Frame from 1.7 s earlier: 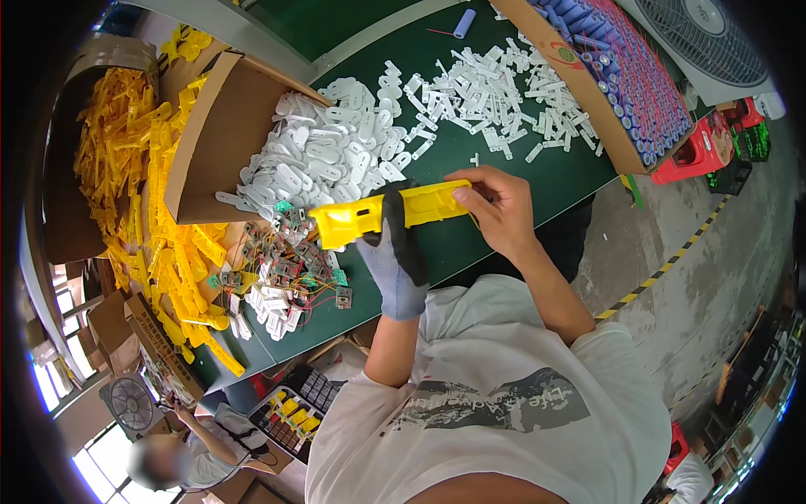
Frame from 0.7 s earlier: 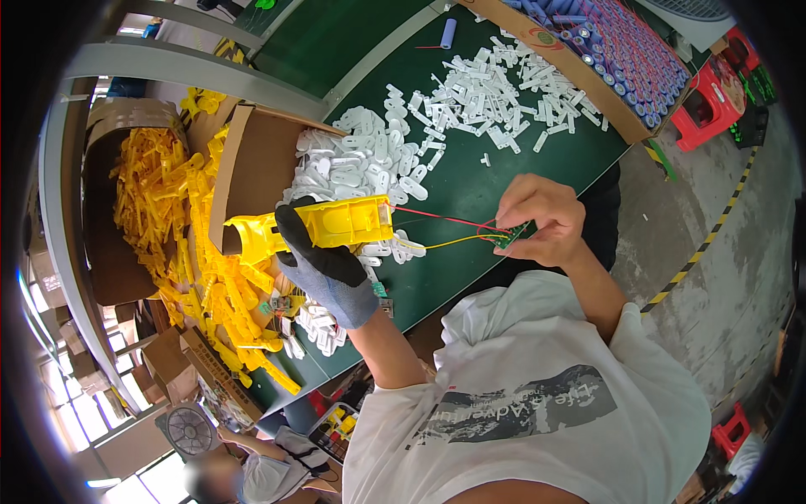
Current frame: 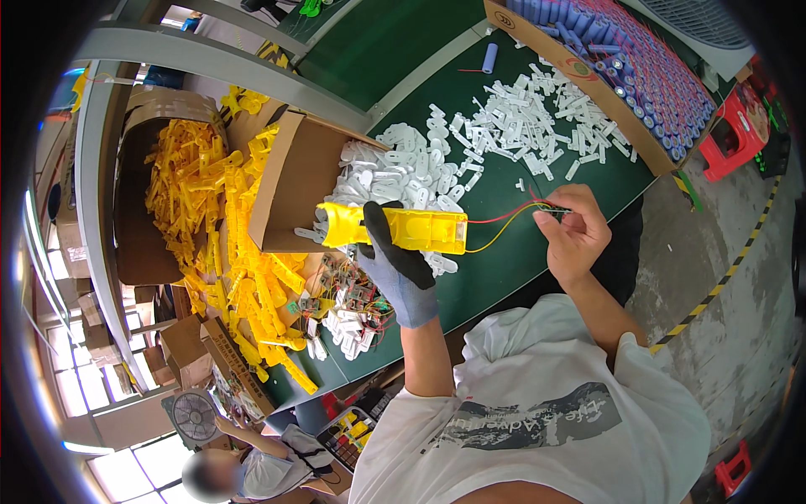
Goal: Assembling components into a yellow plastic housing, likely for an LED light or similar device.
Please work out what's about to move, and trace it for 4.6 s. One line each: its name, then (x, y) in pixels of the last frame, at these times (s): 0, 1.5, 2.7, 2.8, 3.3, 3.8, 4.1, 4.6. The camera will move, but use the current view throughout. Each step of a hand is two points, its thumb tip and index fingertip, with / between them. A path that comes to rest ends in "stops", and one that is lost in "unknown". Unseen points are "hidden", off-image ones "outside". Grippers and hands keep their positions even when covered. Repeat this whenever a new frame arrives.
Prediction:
yellow plastic housing: (393, 228) (477, 228) (480, 230) (469, 222) (483, 228) (488, 228) (515, 221) (519, 235)
green circuit board with wires: (552, 210) (496, 200) (469, 213) (460, 210) (472, 216) (474, 213) (490, 222) hidden
left hand: (363, 213)/(384, 208) (454, 216)/(462, 198) (467, 218)/(475, 204) (456, 217)/(467, 200) (461, 213)/(471, 205) (466, 210)/(479, 207) (517, 252)/(505, 220) (510, 253)/(507, 237)
right hand: (529, 219)/(549, 199) (498, 205)/(489, 193) (489, 214)/(489, 197) (503, 222)/(500, 190) (519, 256)/(516, 220) (525, 253)/(524, 219) (552, 235)/(540, 201) (558, 244)/(541, 213)

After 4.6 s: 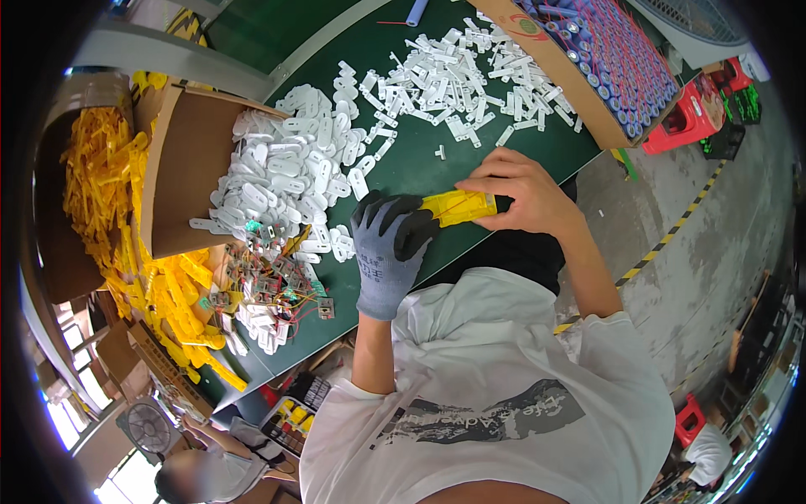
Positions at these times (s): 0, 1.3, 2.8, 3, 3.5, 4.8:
yellow plastic housing: (438, 210) (434, 208) (423, 208) (422, 207) (408, 219) (426, 215)
purple cylindrical battery: (417, 10) hidden (374, 21) (382, 88) (418, 218) (444, 210)
small white plastic clip: hidden (485, 190) (467, 187) (461, 186) hidden hidden
left hand: (428, 231)/(424, 214) (425, 224)/(421, 210) (417, 226)/(411, 215) (403, 230)/(397, 219) (404, 225)/(397, 212) (406, 273)/(372, 249)
right hand: (483, 220)/(463, 186) (485, 187)/(492, 180) (400, 26)/(403, 16) (387, 106)/(399, 89) (430, 227)/(413, 204) (465, 212)/(441, 198)

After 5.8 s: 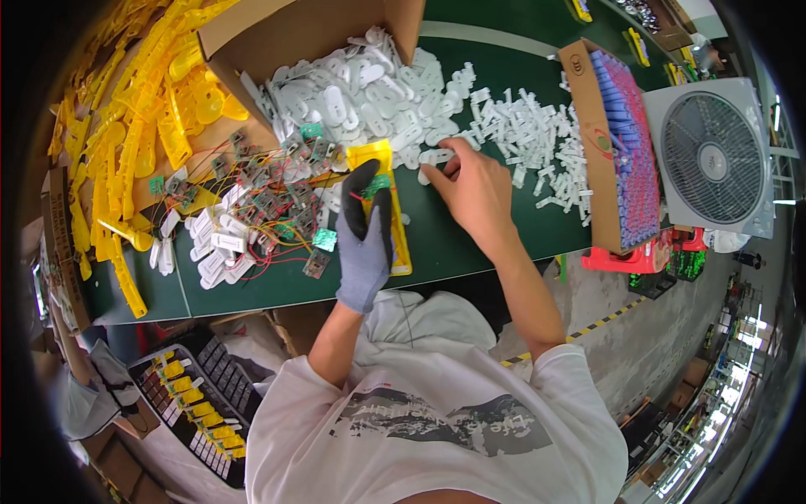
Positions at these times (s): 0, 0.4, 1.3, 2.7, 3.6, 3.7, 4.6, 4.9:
yellow plastic housing: (382, 208) (388, 208) (418, 210) (500, 180) outside outside outside outside
green circuit board with wires: (377, 186) (387, 186) (436, 193) (537, 175) hidden hidden hidden hidden
white oval plastic cover: (428, 173) (426, 199) (457, 194) hidden hidden hidden hidden hidden
left hand: (384, 199)/(377, 173) (391, 198)/(390, 176) (439, 203)/(438, 170) (531, 195)/(538, 172) outside outside (163, 138)/(128, 140) (175, 130)/(148, 125)
right hand: (431, 167)/(445, 150) (423, 195)/(422, 180) (446, 214)/(454, 178) (542, 194)/(548, 176) (517, 247)/(518, 237) (517, 249)/(516, 239) (391, 218)/(388, 198) (326, 159)/(320, 136)

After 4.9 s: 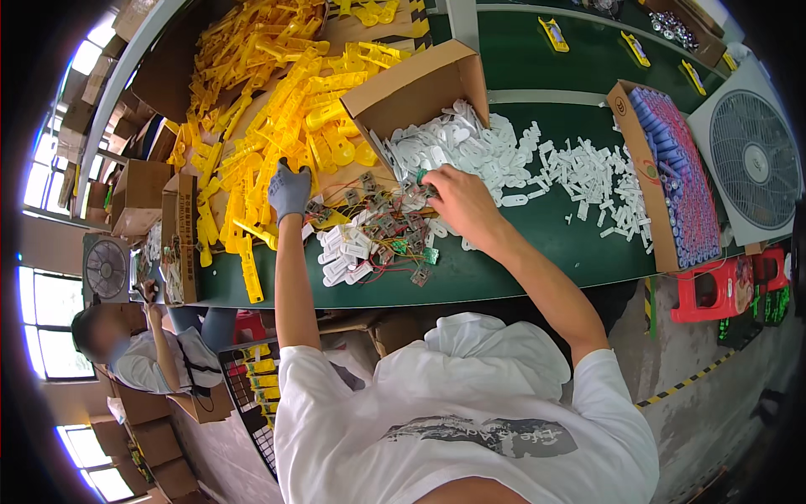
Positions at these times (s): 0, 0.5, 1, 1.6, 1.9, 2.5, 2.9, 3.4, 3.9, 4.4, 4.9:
yellow plastic housing: hidden hidden (238, 235) (381, 194) (461, 211) (511, 211) (472, 219) (436, 154) (479, 185) (527, 236) (534, 240)
green circuit board with wires: (424, 178) (590, 172) (612, 246) (606, 205) (549, 265) (556, 257) (560, 253) (564, 248) (560, 237) (538, 223) (533, 224)
left hand: (307, 169)/(282, 162) (293, 176)/(302, 172) (255, 217)/(261, 208) (414, 200)/(373, 182) (500, 226)/(457, 204) (535, 233)/(515, 211) (495, 239)/(478, 219) (456, 163)/(443, 147) (491, 212)/(467, 166) (532, 247)/(531, 222) (536, 241)/(537, 233)
right hand: (432, 200)/(427, 183) (584, 173)/(587, 160) (553, 228)/(559, 217) (628, 195)/(626, 189) (546, 219)/(550, 211) (579, 221)/(569, 206) (522, 236)/(517, 240) (542, 260)/(556, 227) (554, 244)/(555, 248) (542, 218)/(545, 234) (540, 219)/(554, 237)

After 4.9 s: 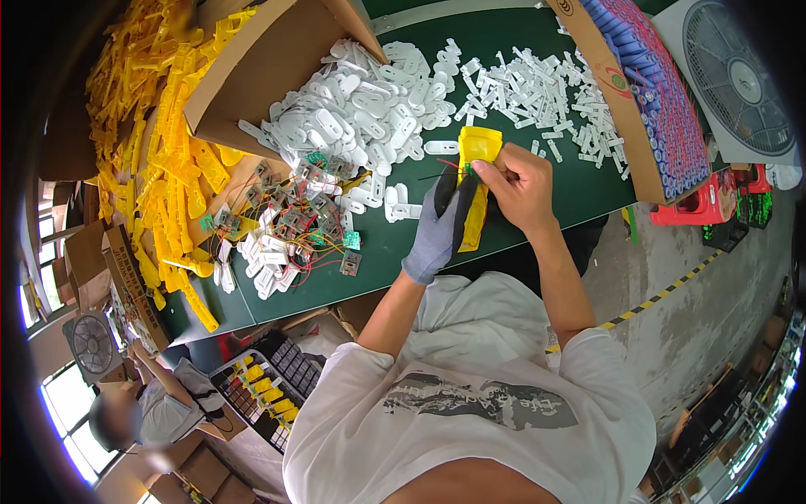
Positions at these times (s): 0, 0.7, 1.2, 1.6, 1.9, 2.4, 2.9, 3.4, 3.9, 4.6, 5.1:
yellow plastic housing: (475, 188) (461, 190) (467, 189) (465, 194) (472, 196) (458, 205) (427, 190) (478, 193) (491, 211) (480, 199) (486, 202)
green circuit board with wires: (467, 173) (459, 173) (463, 169) (462, 174) (466, 179) (456, 191) (406, 181) (454, 183) hidden hidden hidden
small white plastic clip: hidden hidden hidden hidden hidden hidden hidden (552, 150) (552, 150) (549, 156) (533, 194)
left hand: (477, 189)/(478, 176) (450, 179)/(460, 181) (449, 167)/(457, 165) (466, 180)/(465, 172) (468, 189)/(444, 149) (461, 195)/(456, 174) (421, 191)/(393, 167) (468, 250)/(465, 201) (475, 224)/(481, 207) (463, 212)/(468, 198) (469, 212)/(474, 200)
right hand: (477, 162)/(500, 178) (476, 170)/(479, 175) (480, 165)/(484, 174) (479, 174)/(481, 183) (488, 177)/(493, 185) (489, 134)/(492, 123) (467, 243)/(464, 175) (509, 223)/(514, 182) (515, 234)/(513, 199) (557, 153)/(557, 151) (539, 215)/(542, 213)

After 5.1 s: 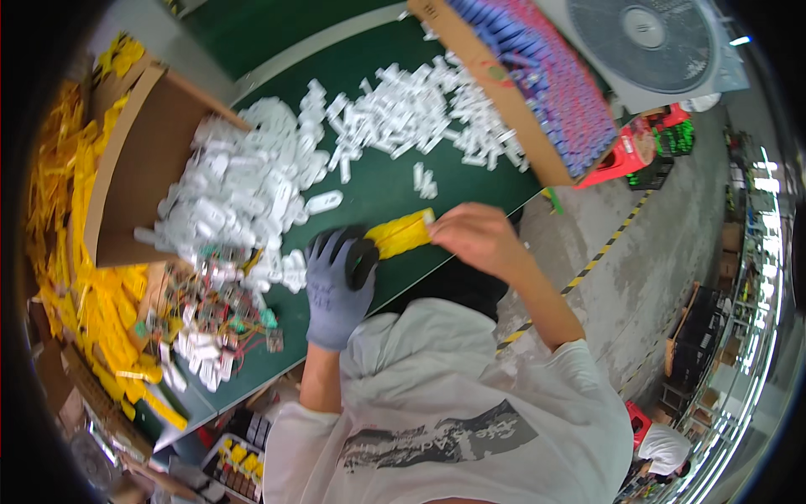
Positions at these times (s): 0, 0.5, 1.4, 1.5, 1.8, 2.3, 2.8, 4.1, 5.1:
small white plastic clip: (428, 218) (428, 228) (425, 235) (424, 236) (428, 234) (425, 235) (425, 237) (425, 226) hidden
handful of purple batteries: hidden hidden (502, 52) (506, 44) (400, 50) (408, 87) stops
handful of purple batteries: hidden hidden hidden hidden hidden outside (456, 1) (404, 27) (360, 90)
right hand: (440, 237)/(441, 235) (508, 87)/(511, 43) (494, 71)/(498, 50) (495, 58)/(500, 41) (391, 63)/(396, 46) (470, 12)/outside (457, 25)/outside (394, 21)/(400, 6) (477, 41)/outside

